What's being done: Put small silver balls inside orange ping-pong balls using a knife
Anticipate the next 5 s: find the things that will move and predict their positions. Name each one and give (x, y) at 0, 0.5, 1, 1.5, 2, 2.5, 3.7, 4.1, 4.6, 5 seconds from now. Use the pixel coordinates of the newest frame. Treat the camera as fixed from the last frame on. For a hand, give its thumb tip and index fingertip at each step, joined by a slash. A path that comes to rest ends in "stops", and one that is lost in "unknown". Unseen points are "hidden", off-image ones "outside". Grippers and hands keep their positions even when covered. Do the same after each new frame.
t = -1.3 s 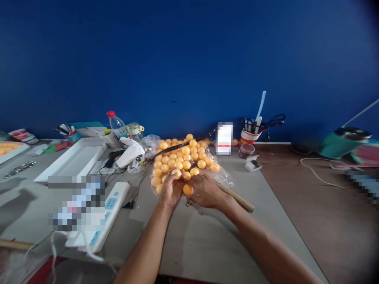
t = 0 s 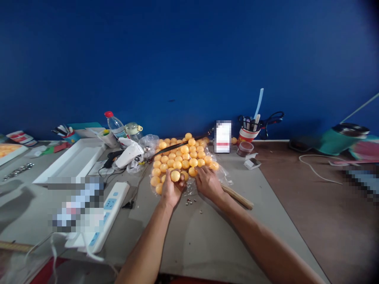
orange ping-pong ball: (175, 176) (175, 175) (176, 175) (180, 174) (182, 175) (184, 177) (185, 177) (185, 176) stops
small silver metal piece: hidden (191, 196) (192, 186) (195, 174) (194, 172) (194, 171) (189, 176) (189, 174) stops
left hand: (170, 167)/(179, 172) (169, 167)/(178, 170) (169, 166)/(178, 171) (177, 169)/(180, 168) (180, 171)/(182, 167) (180, 170)/(186, 169) (189, 175)/(189, 167) (186, 174)/(187, 167) (191, 177)/(187, 165) (191, 177)/(186, 165)
right hand: (196, 175)/(194, 172) (197, 199)/(194, 202) (194, 188)/(194, 190) (194, 173)/(198, 177) (196, 173)/(195, 173) (197, 171)/(195, 169) (191, 178)/(193, 177) stops

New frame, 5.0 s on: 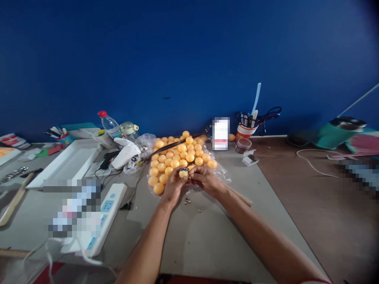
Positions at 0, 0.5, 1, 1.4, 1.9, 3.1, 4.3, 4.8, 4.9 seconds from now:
orange ping-pong ball: (184, 174) (184, 174) (184, 174) (185, 176) (186, 175) (185, 176) (173, 172) stops
wooden-handled hammer: (228, 189) (228, 189) (228, 189) (228, 189) (228, 189) (228, 189) (212, 180) (210, 174) (210, 171)
small silver metal piece: (187, 170) (186, 170) (186, 171) (186, 172) (187, 173) (186, 174) (174, 170) stops
left hand: (188, 176)/(184, 165) (190, 176)/(184, 167) (191, 177)/(185, 168) (191, 178)/(186, 169) (192, 179)/(187, 170) (191, 179)/(187, 170) (173, 169)/(176, 166) (172, 169)/(175, 166) (179, 172)/(175, 166)
right hand: (189, 175)/(191, 176) (189, 175)/(192, 176) (189, 176)/(192, 176) (189, 177)/(192, 177) (190, 178)/(193, 179) (188, 177)/(194, 178) (202, 175)/(202, 172) (201, 168)/(201, 172) (201, 167)/(203, 172)

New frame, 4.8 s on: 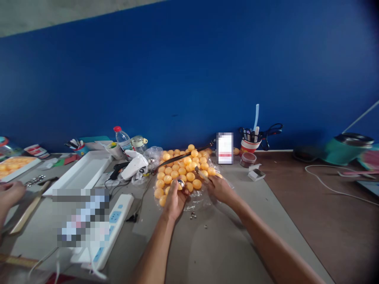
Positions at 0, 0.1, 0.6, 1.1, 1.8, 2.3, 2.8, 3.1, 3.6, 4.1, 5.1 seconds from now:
wooden-handled hammer: (216, 187) (216, 183) (210, 189) (207, 191) (206, 194) (207, 189) (206, 189) (204, 193) (203, 191) (205, 194) (204, 194)
left hand: (179, 181)/(181, 178) (186, 184)/(182, 178) (187, 183)/(184, 184) (189, 184)/(183, 182) (190, 186)/(183, 184) (191, 186)/(183, 185) (177, 178)/(181, 180) (177, 177)/(182, 182) (173, 177)/(181, 184) stops
right hand: (207, 182)/(207, 185) (207, 180)/(209, 186) (200, 185)/(205, 191) (200, 188)/(206, 192) (199, 190)/(206, 195) (199, 189)/(205, 194) (199, 187)/(206, 192) (198, 190)/(204, 195) stops

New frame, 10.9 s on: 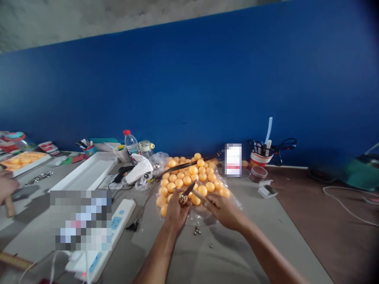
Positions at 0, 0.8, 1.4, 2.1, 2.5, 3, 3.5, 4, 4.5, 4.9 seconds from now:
wooden-handled hammer: (210, 205) (211, 203) (208, 205) (212, 205) (217, 201) (212, 211) (213, 204) (223, 208) (226, 205) (227, 205)
right hand: (205, 200)/(213, 209) (204, 202)/(210, 210) (204, 203)/(212, 211) (203, 203)/(212, 210) (207, 199)/(215, 208) (204, 206)/(212, 214) (204, 200)/(213, 209) (209, 202)/(210, 206) (212, 203)/(209, 192) (212, 199)/(210, 187)

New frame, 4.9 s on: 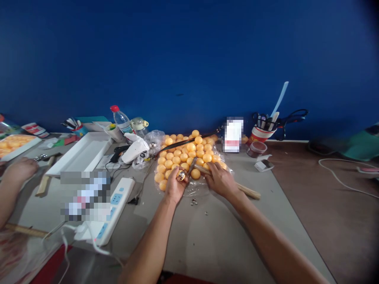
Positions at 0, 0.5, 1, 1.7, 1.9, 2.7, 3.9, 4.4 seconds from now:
wooden-handled hammer: (223, 179) (222, 181) (227, 185) stops
small silver metal piece: hidden (192, 202) (192, 202) (193, 200) (195, 193) (193, 185) (195, 179) (196, 176)
left hand: (179, 166)/(182, 169) (180, 166)/(182, 170) (180, 167)/(182, 170) (181, 168)/(183, 171) (182, 168)/(183, 171) (183, 169)/(185, 171) (187, 172)/(187, 169) (183, 168)/(187, 168)
right hand: (208, 174)/(207, 164) (208, 174)/(206, 164) (199, 196)/(194, 198) (197, 197)/(194, 201) (201, 195)/(196, 198) (194, 188)/(194, 187) (197, 178)/(197, 177) (199, 176)/(199, 176)

